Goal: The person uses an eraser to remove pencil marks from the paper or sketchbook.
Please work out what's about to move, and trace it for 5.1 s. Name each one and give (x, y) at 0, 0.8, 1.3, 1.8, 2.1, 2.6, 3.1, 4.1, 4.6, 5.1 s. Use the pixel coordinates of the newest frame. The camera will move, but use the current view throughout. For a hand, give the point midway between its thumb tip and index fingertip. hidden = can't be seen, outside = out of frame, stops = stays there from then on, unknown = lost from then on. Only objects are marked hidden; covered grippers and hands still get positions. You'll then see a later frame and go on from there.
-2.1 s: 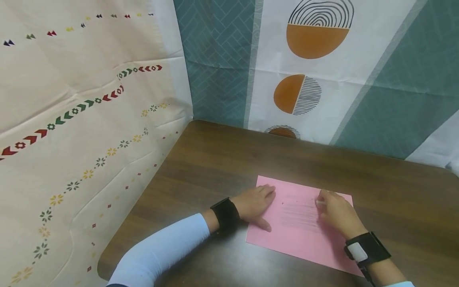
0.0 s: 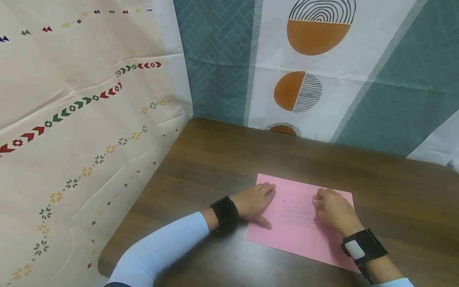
small white eraser: (316, 201) (297, 196) (286, 198) (317, 198) (317, 198) (317, 198) (300, 193) (319, 197) stops
right hand: (316, 207) (297, 200) (287, 203) (316, 203) (317, 204) (317, 204) (299, 198) (318, 204) stops

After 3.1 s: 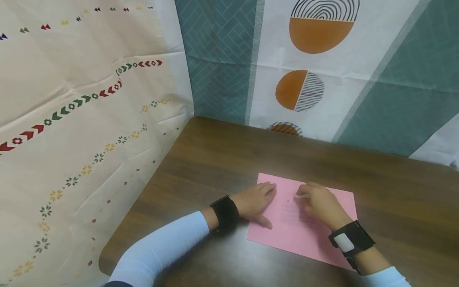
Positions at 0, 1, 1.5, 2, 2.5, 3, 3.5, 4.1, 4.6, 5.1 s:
small white eraser: (300, 196) (319, 200) (319, 201) (320, 200) (294, 198) (279, 200) (318, 203) (319, 204) (320, 204) (312, 201)
right hand: (299, 201) (318, 207) (318, 205) (317, 206) (293, 201) (281, 205) (317, 210) (317, 212) (317, 211) (309, 205)

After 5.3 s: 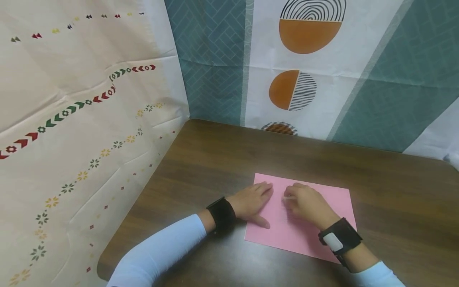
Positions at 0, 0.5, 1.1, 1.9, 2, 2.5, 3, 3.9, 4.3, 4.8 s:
small white eraser: (286, 199) (298, 199) (314, 202) (314, 201) (313, 201) (303, 200) (277, 203) (317, 203) stops
right hand: (285, 200) (298, 205) (312, 207) (312, 208) (312, 208) (303, 205) (276, 205) (314, 204) stops

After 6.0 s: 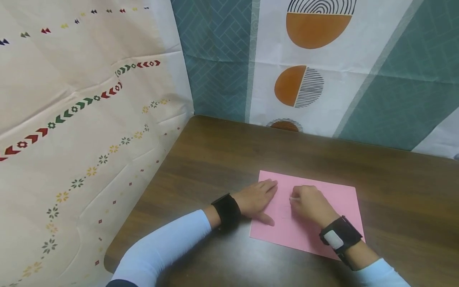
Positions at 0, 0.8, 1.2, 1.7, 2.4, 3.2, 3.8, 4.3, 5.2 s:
small white eraser: (293, 199) (323, 204) (323, 202) (323, 200) (289, 197) (326, 202) (326, 203) (326, 203) (301, 200)
right hand: (291, 200) (319, 206) (319, 205) (319, 204) (288, 201) (324, 208) (324, 208) (323, 207) (300, 205)

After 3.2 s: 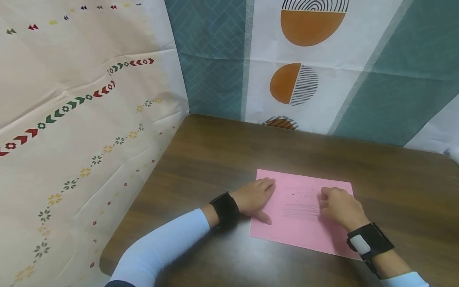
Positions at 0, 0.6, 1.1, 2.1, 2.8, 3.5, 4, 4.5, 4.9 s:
small white eraser: (321, 201) (321, 202) (321, 202) (297, 199) (322, 202) (322, 203) (323, 202) (324, 202) (309, 195)
right hand: (320, 207) (320, 207) (319, 206) (296, 204) (318, 208) (321, 209) (323, 209) (321, 209) (304, 199)

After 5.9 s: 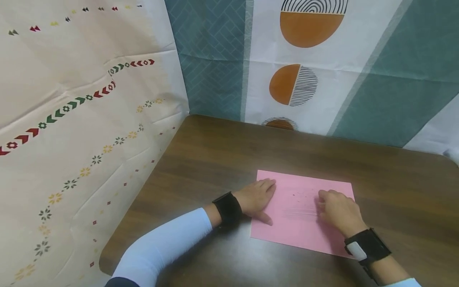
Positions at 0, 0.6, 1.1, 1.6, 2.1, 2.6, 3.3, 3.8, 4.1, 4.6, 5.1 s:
small white eraser: (319, 203) (320, 204) (321, 204) (319, 203) (279, 203) (322, 205) (322, 204) (322, 204) (321, 202) (286, 200) (323, 202)
right hand: (316, 209) (319, 210) (319, 209) (314, 207) (278, 208) (320, 209) (321, 210) (321, 210) (317, 208) (286, 205) (321, 208)

